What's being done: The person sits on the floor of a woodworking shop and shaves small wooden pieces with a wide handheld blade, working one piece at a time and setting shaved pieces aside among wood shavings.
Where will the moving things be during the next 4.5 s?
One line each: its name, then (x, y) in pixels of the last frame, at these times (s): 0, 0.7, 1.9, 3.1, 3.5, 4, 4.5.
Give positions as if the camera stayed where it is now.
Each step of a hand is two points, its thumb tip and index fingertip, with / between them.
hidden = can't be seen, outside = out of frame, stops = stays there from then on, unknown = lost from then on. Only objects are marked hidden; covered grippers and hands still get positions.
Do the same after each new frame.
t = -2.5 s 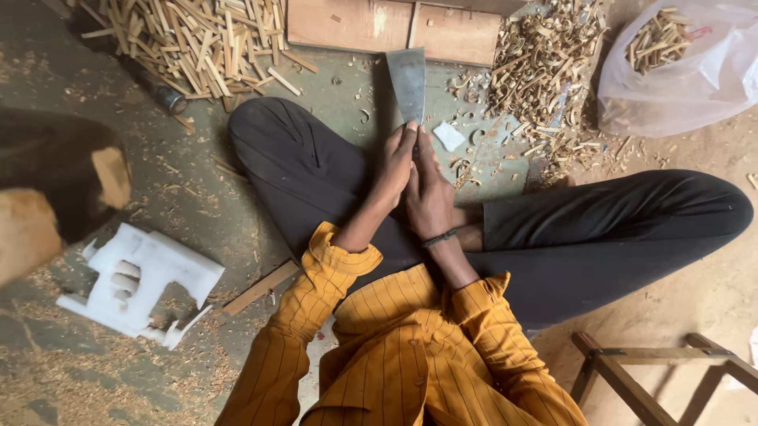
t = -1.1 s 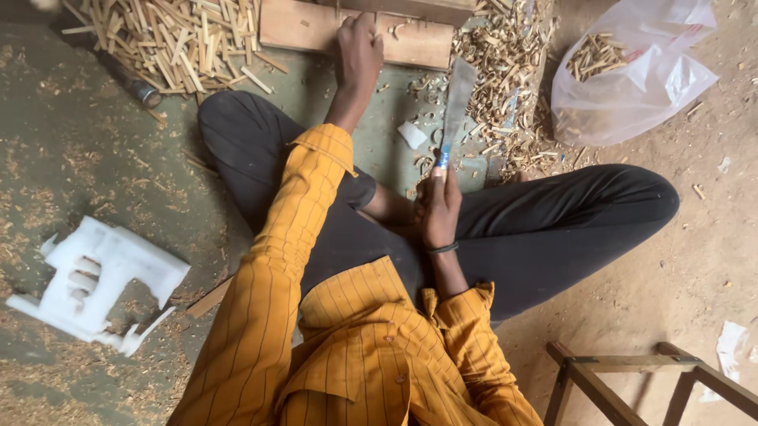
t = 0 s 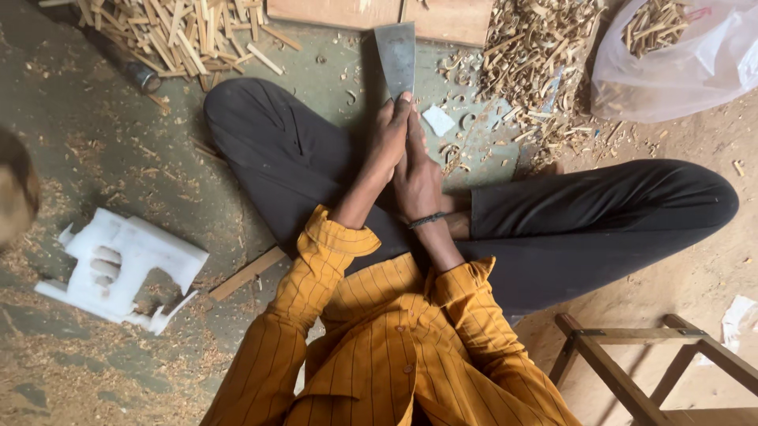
wide metal scraper blade with blue-banded handle: (400, 78) (523, 104) (634, 110) (467, 85) (485, 97) (631, 117) (617, 109)
left hand: (404, 96)/(415, 113) (397, 9)/outside outside outside outside unknown
right hand: (401, 150)/(416, 110) (501, 166)/(487, 153) (597, 174)/(582, 144) (446, 156)/(447, 140) (465, 166)/(465, 151) (572, 177)/(585, 150) (561, 179)/(573, 147)

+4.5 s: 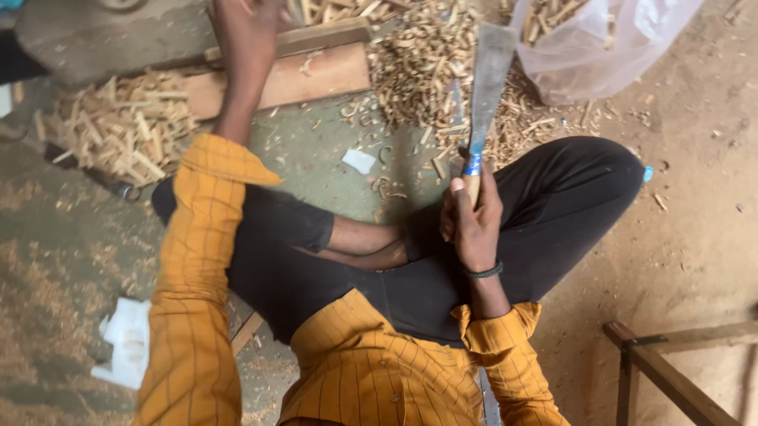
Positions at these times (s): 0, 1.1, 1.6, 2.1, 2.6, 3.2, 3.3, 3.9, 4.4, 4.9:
wide metal scraper blade with blue-banded handle: (483, 109) (310, 126) (304, 93) (304, 122) (303, 93) (303, 109) (302, 98) (356, 135) (344, 132) (296, 118)
small thin wooden stick: hidden (286, 61) (286, 61) (286, 61) (286, 61) (286, 61) (285, 60) (281, 56) (276, 50) (266, 57)
left hand: outside (320, 150)/(345, 156) (317, 111)/(337, 123) (316, 139)/(335, 150) (314, 101)/(329, 121) (311, 120)/(323, 143) (307, 109)/(320, 136) (294, 57)/(284, 51) (293, 43)/(288, 50) (309, 138)/(334, 147)
right hand: (457, 183)/(464, 151) (329, 183)/(329, 144) (317, 156)/(318, 110) (317, 179)/(321, 139) (319, 141)/(324, 108) (316, 157)/(326, 124) (316, 150)/(326, 120) (361, 182)/(363, 160) (351, 178)/(361, 149) (310, 165)/(306, 128)

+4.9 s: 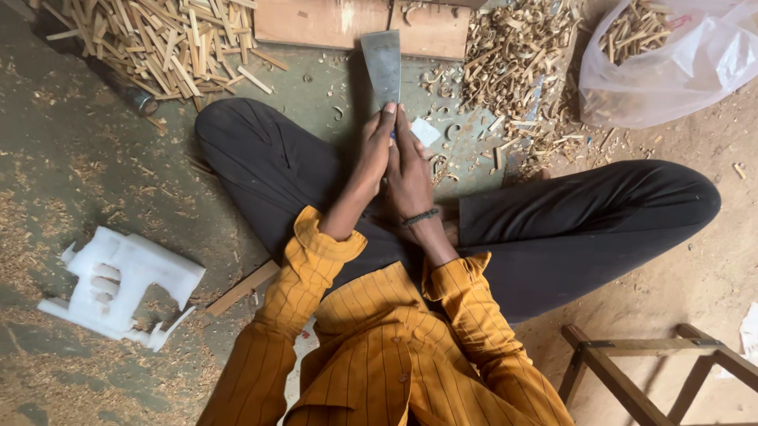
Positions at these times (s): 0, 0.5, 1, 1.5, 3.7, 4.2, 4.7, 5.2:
wide metal scraper blade with blue-banded handle: (386, 85) (388, 57) (496, 93) (486, 107) (460, 121) (465, 109) (468, 99) (470, 95)
small thin wooden stick: hidden hidden hidden hidden hidden (333, 5) outside outside
left hand: (387, 109)/(406, 125) (395, 80)/(403, 99) (391, 32)/(378, 20) (383, 23)/(380, 16) unknown
right hand: (391, 138)/(404, 100) (389, 126)/(405, 90) (483, 149)/(466, 151) (474, 158)/(464, 145) (450, 172)/(445, 152) (454, 160)/(448, 143) (459, 148)/(449, 138) (455, 147)/(447, 139)

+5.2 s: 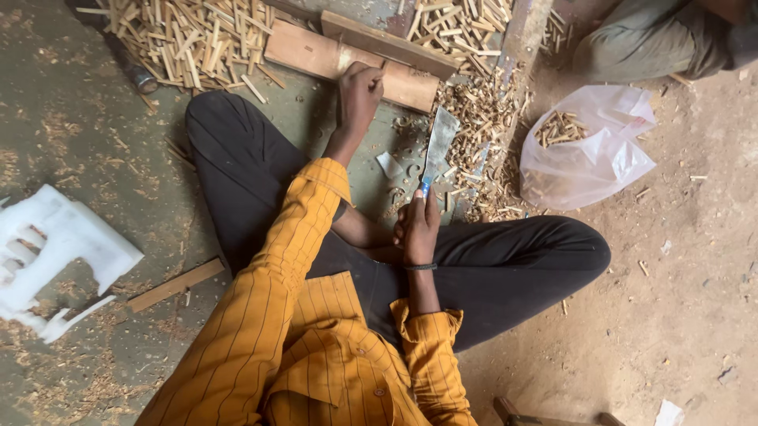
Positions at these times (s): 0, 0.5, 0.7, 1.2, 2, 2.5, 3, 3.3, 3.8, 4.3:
wide metal scraper blade with blue-banded handle: (435, 156) (392, 142) (374, 130) (370, 125) (381, 130) (378, 128) (378, 124) (384, 103) (429, 155) (413, 151)
left hand: (383, 81)/(384, 71) (370, 103)/(375, 112) (376, 142)/(383, 159) (373, 144)/(382, 160) (382, 148)/(388, 165) (378, 146)/(385, 164) (381, 142)/(384, 163) (388, 119)/(388, 139) (373, 85)/(368, 82) (387, 67)/(378, 64)
right hand: (418, 193)/(413, 188) (382, 185)/(403, 158) (368, 169)/(384, 140) (361, 167)/(376, 138) (368, 175)/(388, 149) (366, 171)/(384, 146) (366, 169)/(386, 142) (369, 148)/(390, 125) (416, 196)/(428, 175) (402, 195)/(412, 174)

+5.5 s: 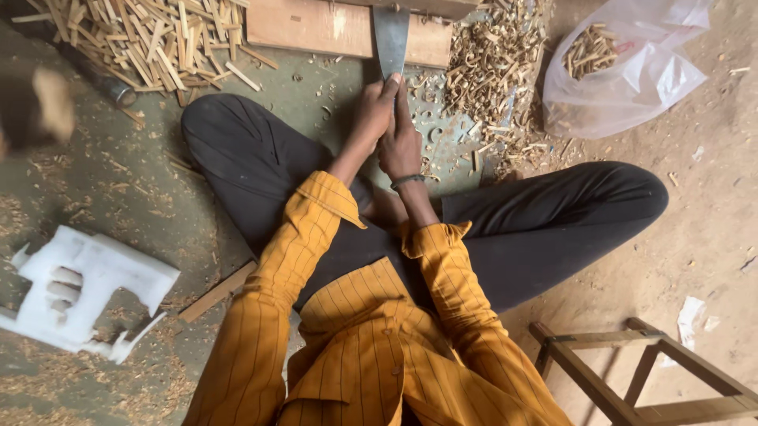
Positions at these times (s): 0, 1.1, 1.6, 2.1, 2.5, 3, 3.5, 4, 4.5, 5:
wide metal scraper blade with blue-banded handle: (392, 57) (580, 106) (568, 117) (574, 117) (566, 104) (565, 95) (558, 94) (542, 97) (378, 103) (375, 103)
small thin wooden stick: hidden hidden hidden hidden (346, 28) (369, 12) (374, 13) (372, 13) (377, 24) (377, 24)
left hand: (397, 74)/(402, 93) outside outside outside (352, 63)/(352, 38) (370, 44)/(372, 23) (376, 42)/(372, 25) (364, 35)/(364, 23) (387, 126)/(397, 132) (386, 125)/(396, 134)
right hand: (387, 114)/(405, 79) (549, 168)/(572, 133) (547, 176)/(559, 145) (546, 175)/(563, 143) (538, 165)/(560, 129) (538, 155)/(558, 122) (535, 151)/(555, 118) (491, 165)/(520, 132) (384, 162)/(393, 134) (385, 162)/(393, 132)

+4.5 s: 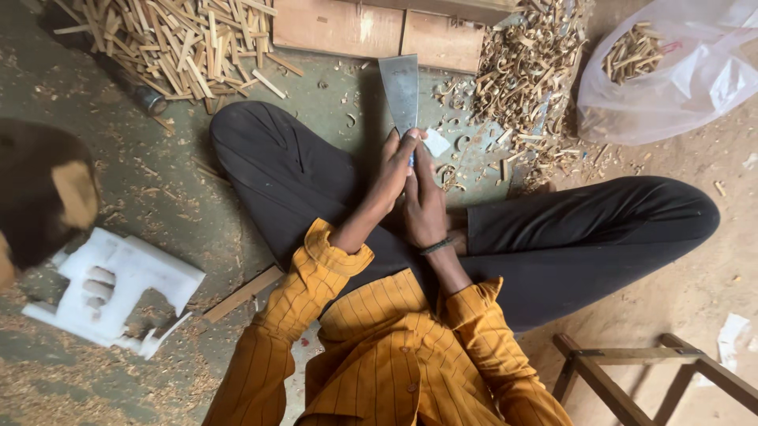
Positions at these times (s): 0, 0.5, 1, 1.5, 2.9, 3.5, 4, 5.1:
wide metal scraper blade with blue-banded handle: (405, 111) (402, 110) (404, 67) (487, 108) (416, 103) (414, 57) (484, 124) (413, 105)
left hand: (413, 133)/(423, 139) (412, 132)/(422, 140) (415, 99)/(419, 110) (403, 64)/(402, 62) (417, 123)/(428, 137) (421, 66)/(425, 86) (404, 27)/(396, 24) (418, 119)/(423, 130)
right hand: (410, 171)/(420, 144) (411, 169)/(419, 139) (405, 146)/(417, 115) (472, 166)/(479, 141) (419, 162)/(432, 127) (408, 118)/(429, 80) (474, 176)/(477, 151) (414, 157)/(427, 125)

